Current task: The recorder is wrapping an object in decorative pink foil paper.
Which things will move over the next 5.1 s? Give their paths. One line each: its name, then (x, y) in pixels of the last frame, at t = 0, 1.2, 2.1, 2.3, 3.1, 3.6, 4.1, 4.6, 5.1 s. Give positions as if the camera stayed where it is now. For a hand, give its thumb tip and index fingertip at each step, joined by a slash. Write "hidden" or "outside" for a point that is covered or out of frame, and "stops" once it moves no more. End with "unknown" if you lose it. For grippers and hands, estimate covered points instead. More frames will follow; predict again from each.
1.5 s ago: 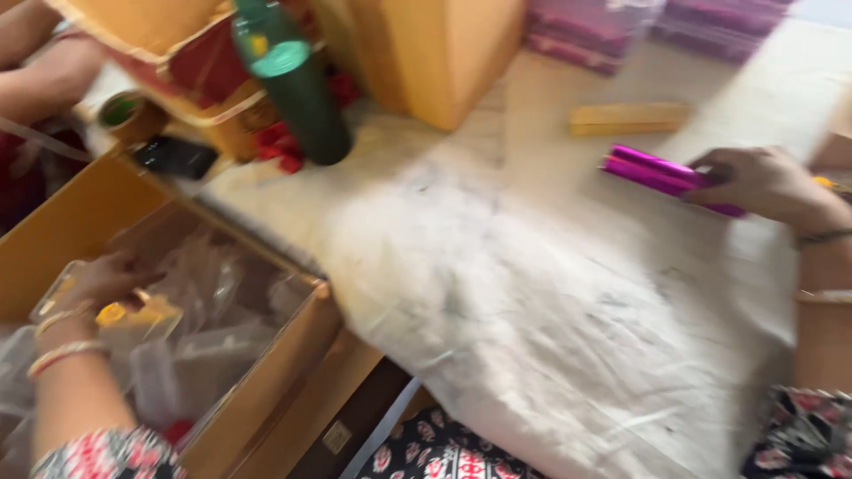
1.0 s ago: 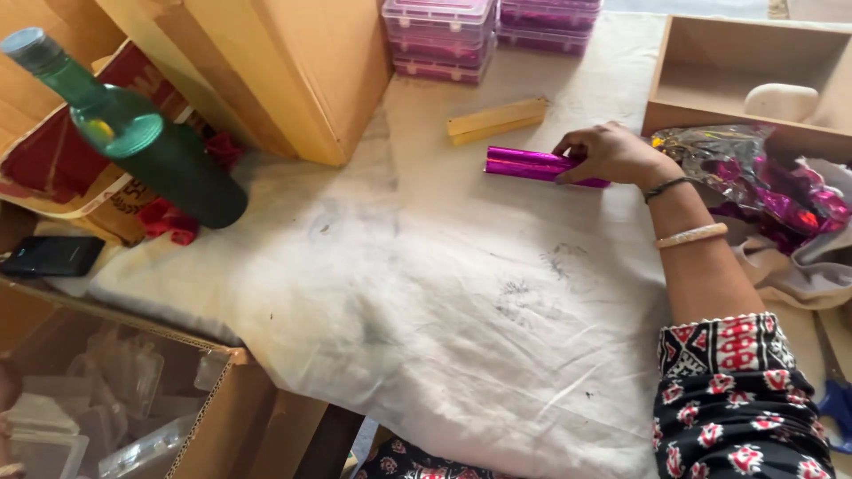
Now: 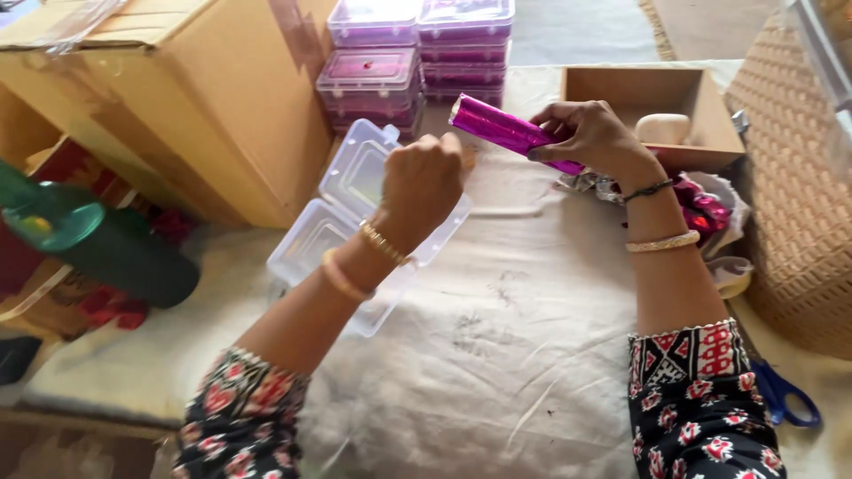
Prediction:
pink foil-wrapped rolls: (514, 133) (435, 215) (429, 209) (429, 211) (438, 211) (453, 210) stops
clear plastic hinged box: (359, 226) (450, 230) (444, 230) (444, 230) (449, 229) (450, 221) (459, 226) (469, 227) (466, 231)
white cloth rag: (726, 259) (726, 259) (726, 259) (726, 259) (726, 259) (726, 259) (703, 264) (718, 285) (714, 283)
left hand: (448, 152)/(440, 164) (418, 147)/(416, 140) (412, 145)/(410, 138) (410, 142)/(408, 135) (408, 142)/(399, 128) (399, 124)/(420, 159) (456, 222)/(438, 213) (439, 265)/(458, 218) (436, 269)/(456, 221)
right hand: (532, 159)/(527, 129) (464, 228)/(458, 207) (451, 239)/(446, 201) (452, 238)/(445, 203) (458, 210)/(470, 194) (556, 183)/(580, 168) (709, 298)/(699, 258) (725, 278)/(748, 221) (716, 304)/(741, 267)

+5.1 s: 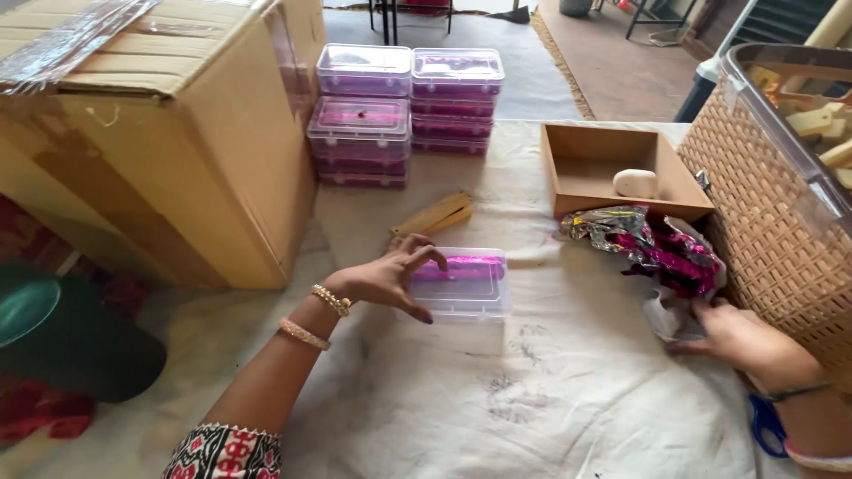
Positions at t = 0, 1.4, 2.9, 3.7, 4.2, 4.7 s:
pink foil-wrapped rolls: (457, 269) (457, 269) (343, 192) (370, 193) (358, 223) (358, 223)
clear plastic hinged box: (457, 283) (461, 288) (351, 198) (371, 203) (367, 224) (367, 224)
white cloth rag: (672, 319) (451, 276) (598, 279) (618, 300) stops
pink foil sheet with silver back: (626, 239) (626, 239) (626, 239) (626, 239) (639, 243) (678, 260)
left hand: (429, 326)/(443, 272) (426, 329)/(451, 232) (365, 238)/(328, 184) (396, 231)/(364, 202) (519, 262)/(510, 240) (605, 230)/(626, 209)
right hand: (681, 341)/(696, 305) (471, 263)/(466, 243) (607, 261)/(600, 248) (635, 199)/(646, 203) (635, 248)/(639, 239) (649, 213)/(658, 201)

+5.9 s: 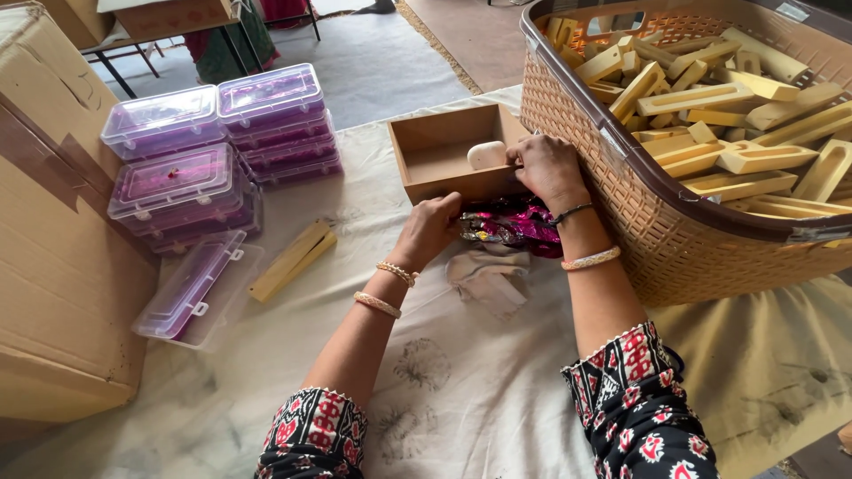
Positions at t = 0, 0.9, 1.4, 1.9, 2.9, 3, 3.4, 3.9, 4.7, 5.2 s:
pink foil sheet with silver back: (506, 226) (508, 236) (507, 233) (517, 230) (524, 226) (523, 225) (516, 221) (518, 230) (531, 244) (509, 218)
left hand: (458, 223)/(452, 210) (479, 249)/(477, 237) (478, 239)/(466, 236) (481, 226)/(480, 198) (503, 250)/(498, 211) (505, 249)/(499, 209) (491, 245)/(494, 219) (537, 277)/(519, 252) (561, 291)/(543, 259) (535, 249)/(530, 246)
right hand: (517, 170)/(508, 162) (521, 171)/(517, 158) (534, 211)/(532, 197) (517, 169)/(532, 166) (560, 174)/(541, 176) (563, 173)/(544, 176) (557, 166)/(546, 168) (526, 172)/(526, 171) (528, 212)/(519, 198) (521, 217)/(504, 192)

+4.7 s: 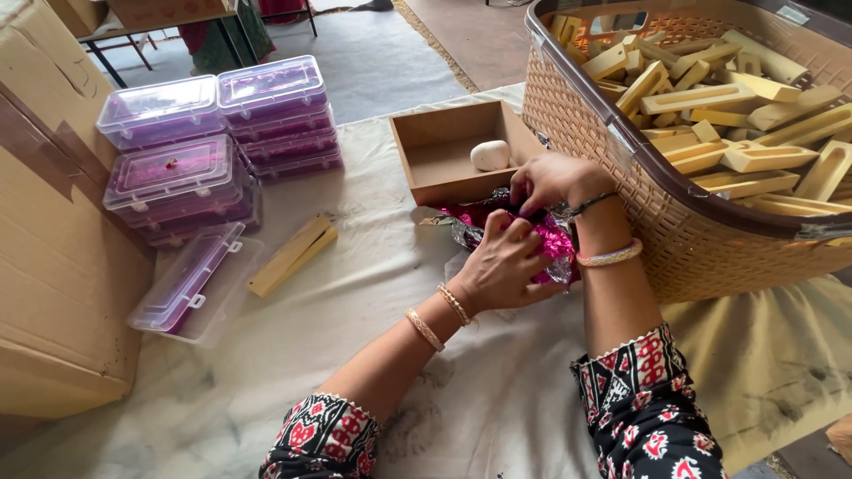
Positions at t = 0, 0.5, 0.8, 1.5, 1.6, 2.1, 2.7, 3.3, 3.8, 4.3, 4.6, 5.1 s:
pink foil sheet with silver back: (539, 242) (514, 216) (517, 220) (493, 223) (491, 216) (482, 205) (504, 214) (532, 229) (556, 220) (571, 212) (559, 218) (547, 162)
crumpled bunch of pink foil: (462, 218) (462, 218) (462, 218) (462, 218) (462, 218) (462, 218) (462, 218) (462, 218) (446, 223) (439, 222) (435, 217) (498, 225)
left hand: (562, 290)/(544, 258) (536, 248)/(531, 246) (505, 237)/(504, 226) (486, 208)/(492, 193) (480, 200)/(485, 186) (441, 185)/(442, 159) (431, 185)/(430, 150) (481, 207)/(486, 199) (506, 249)/(519, 215) (493, 232)/(512, 205) (502, 234)/(511, 197) (495, 195)/(500, 175)
right hand: (528, 212)/(519, 197) (519, 217)/(503, 192) (515, 208)/(501, 195) (519, 203)/(511, 203) (512, 198)/(507, 196) (509, 204)/(514, 185) (560, 213)/(564, 205) (577, 204)/(556, 184) (597, 182)/(567, 176) (627, 156)/(598, 133) (610, 172)/(572, 158) (599, 94)/(595, 79)

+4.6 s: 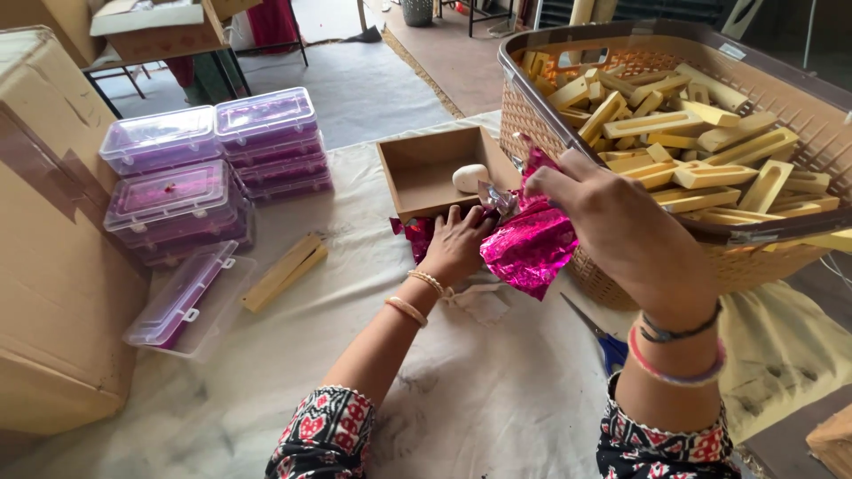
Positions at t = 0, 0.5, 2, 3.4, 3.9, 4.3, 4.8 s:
pink foil sheet with silver back: (532, 236) (521, 186) (331, 237) (357, 269) (363, 292) (366, 321) (389, 352)
crumpled bunch of pink foil: (423, 236) (481, 240) (480, 222) (480, 222) (480, 222) (480, 222) (473, 219)
left hand: (487, 252)/(495, 218) (479, 216)/(484, 197) (305, 253)/(319, 257) (296, 285)/(303, 264) (293, 287)/(287, 316) (390, 362)/(399, 342) (386, 372)/(392, 303)
right hand: (575, 195)/(542, 183) (563, 128)/(559, 117) (407, 242)/(381, 212) (406, 250)/(405, 213) (415, 260)/(415, 228) (417, 281)/(403, 239) (438, 277)/(417, 248)

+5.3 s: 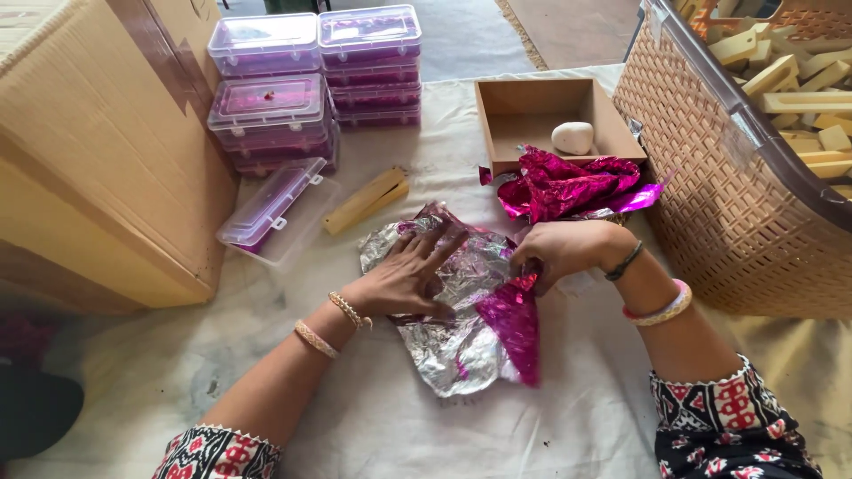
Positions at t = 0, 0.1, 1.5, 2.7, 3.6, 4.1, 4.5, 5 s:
pink foil sheet with silver back: (455, 303) (445, 299) (448, 249) (438, 231) (456, 232) (463, 212) (459, 265) (454, 264)
left hand: (453, 314)/(462, 231) (450, 303)/(459, 226) (430, 232)/(419, 216) (482, 305)/(485, 265) (464, 304)/(470, 262) (422, 247)/(421, 243) (395, 228)/(387, 232) (382, 222)/(380, 233)
right hand: (536, 297)/(513, 274) (521, 302)/(518, 281) (489, 228)/(496, 223) (499, 227)/(502, 213) (509, 231)/(523, 204) (510, 215)/(503, 206) (516, 194)/(513, 189) (510, 203)/(510, 196)

